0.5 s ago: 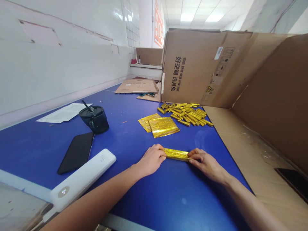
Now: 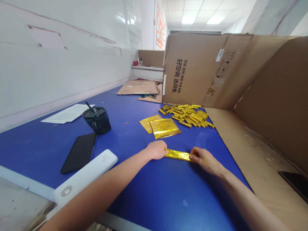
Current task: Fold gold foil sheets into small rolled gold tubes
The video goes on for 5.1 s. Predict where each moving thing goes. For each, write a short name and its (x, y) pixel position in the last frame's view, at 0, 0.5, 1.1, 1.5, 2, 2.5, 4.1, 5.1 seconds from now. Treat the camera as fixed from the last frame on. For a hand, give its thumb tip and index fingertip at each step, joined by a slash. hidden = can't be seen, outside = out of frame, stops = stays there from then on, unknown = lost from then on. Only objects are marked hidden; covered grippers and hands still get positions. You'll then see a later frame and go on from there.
gold foil sheet: (178, 155) (177, 156) (175, 152) (176, 154) (174, 146) (174, 149) (174, 153) (179, 155)
left hand: (166, 151)/(166, 153) (166, 153)/(164, 150) (165, 145)/(167, 148) (165, 140)/(166, 141) (185, 154)/(181, 154) (167, 137)/(165, 135) (188, 184)/(186, 156) (172, 154)/(173, 155)
right hand: (190, 155)/(192, 158) (191, 155)/(190, 157) (190, 154)/(189, 145) (186, 159)/(188, 167) (182, 157)/(180, 164) (184, 157)/(184, 164) (189, 161)/(187, 165) (188, 158)/(184, 159)

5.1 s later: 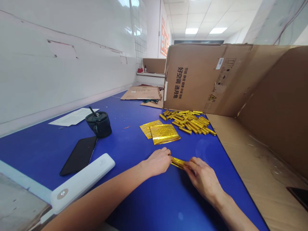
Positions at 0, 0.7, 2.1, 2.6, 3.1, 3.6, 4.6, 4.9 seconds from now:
left hand: (170, 161)/(172, 163) (169, 160)/(171, 160) (171, 180)/(167, 173) (174, 189)/(172, 173) (174, 189)/(173, 172) (174, 190)/(172, 174) (184, 209)/(183, 175) (182, 216)/(184, 177)
right hand: (186, 167)/(182, 167) (173, 184)/(174, 165) (182, 172)/(182, 167) (182, 175)/(181, 166) (171, 188)/(171, 164) (176, 178)/(178, 159) (183, 171)/(179, 157) (183, 171)/(179, 155)

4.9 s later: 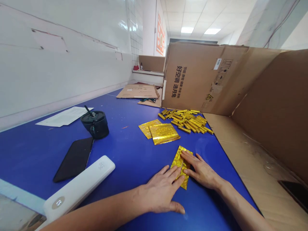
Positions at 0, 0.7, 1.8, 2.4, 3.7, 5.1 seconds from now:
left hand: (188, 216)/(187, 176) (188, 215)/(185, 175) (191, 214)/(183, 187) (184, 194)/(180, 185) (177, 175)/(177, 176) (179, 167)/(178, 165)
right hand: (184, 170)/(180, 154) (178, 165)/(175, 150) (176, 171)/(173, 147) (191, 185)/(179, 179) (191, 175)/(189, 179) (193, 175)/(191, 175)

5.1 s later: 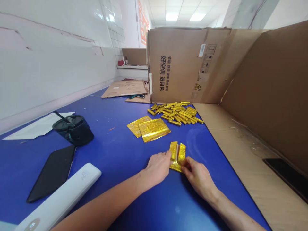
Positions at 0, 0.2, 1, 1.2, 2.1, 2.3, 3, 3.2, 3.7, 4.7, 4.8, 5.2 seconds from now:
gold foil sheet: (177, 157) (177, 157) (177, 156) (177, 157) (176, 158) (176, 158) (179, 162) stops
left hand: (170, 162)/(169, 160) (170, 162)/(169, 160) (168, 160)/(170, 159) (167, 160)/(170, 159) (182, 200)/(178, 170) (182, 197)/(177, 171) (168, 176)/(169, 159) (170, 175)/(169, 160) (173, 177)/(168, 159) (175, 173)/(168, 159) (175, 175)/(169, 159) (175, 174)/(170, 161)
right hand: (185, 168)/(183, 168) (185, 168)/(182, 165) (184, 169)/(181, 171) (184, 169)/(182, 170) (186, 171)/(184, 174) (182, 183)/(174, 174) (166, 211)/(163, 177) (168, 208)/(164, 178) (174, 214)/(165, 181) (176, 187)/(173, 161) (175, 187)/(173, 161) (176, 192)/(170, 165)

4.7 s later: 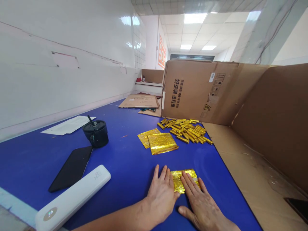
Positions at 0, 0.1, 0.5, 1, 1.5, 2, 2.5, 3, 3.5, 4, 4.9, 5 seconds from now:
gold foil sheet: (183, 181) (183, 181) (183, 181) (183, 182) (183, 182) (185, 183) (182, 196) (181, 201) (180, 200) (174, 199) stops
left hand: (180, 192)/(174, 175) (180, 193)/(175, 175) (180, 193)/(176, 177) (179, 202)/(178, 182) (182, 220)/(181, 190) (181, 221)/(185, 192) (169, 192)/(172, 186) (172, 190)/(169, 187) (170, 198)/(174, 188) (171, 192)/(174, 182) (170, 192)/(174, 188) (170, 194)/(174, 188)
right hand: (180, 208)/(179, 179) (180, 208)/(179, 179) (180, 214)/(176, 183) (179, 212)/(176, 181) (180, 212)/(178, 182) (169, 201)/(166, 176) (175, 193)/(176, 175) (181, 188)/(174, 180) (179, 202)/(173, 184) (173, 205)/(170, 178) (181, 200)/(173, 183) (180, 204)/(173, 183)

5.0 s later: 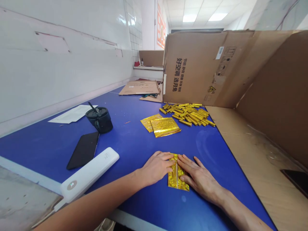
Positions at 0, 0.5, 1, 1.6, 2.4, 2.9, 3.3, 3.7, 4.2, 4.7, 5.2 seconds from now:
gold foil sheet: (178, 171) (179, 172) (180, 172) (178, 166) (178, 165) (176, 163) (177, 162) stops
left hand: (173, 169)/(177, 165) (174, 177)/(181, 169) (178, 198)/(181, 173) (174, 180)/(179, 172) (175, 172)/(176, 174) (172, 167)/(170, 172) (170, 171)/(169, 171) (168, 168)/(170, 167) (169, 163)/(169, 164) (169, 163)/(170, 160) (167, 164)/(170, 163)
right hand: (182, 176)/(176, 160) (183, 177)/(177, 160) (191, 195)/(182, 175) (190, 179)/(186, 177) (187, 170)/(189, 177) (184, 169)/(187, 176) (184, 169)/(188, 178) (184, 166)/(187, 175) (185, 168)/(189, 177) (185, 170)/(188, 177) (185, 170)/(189, 174)

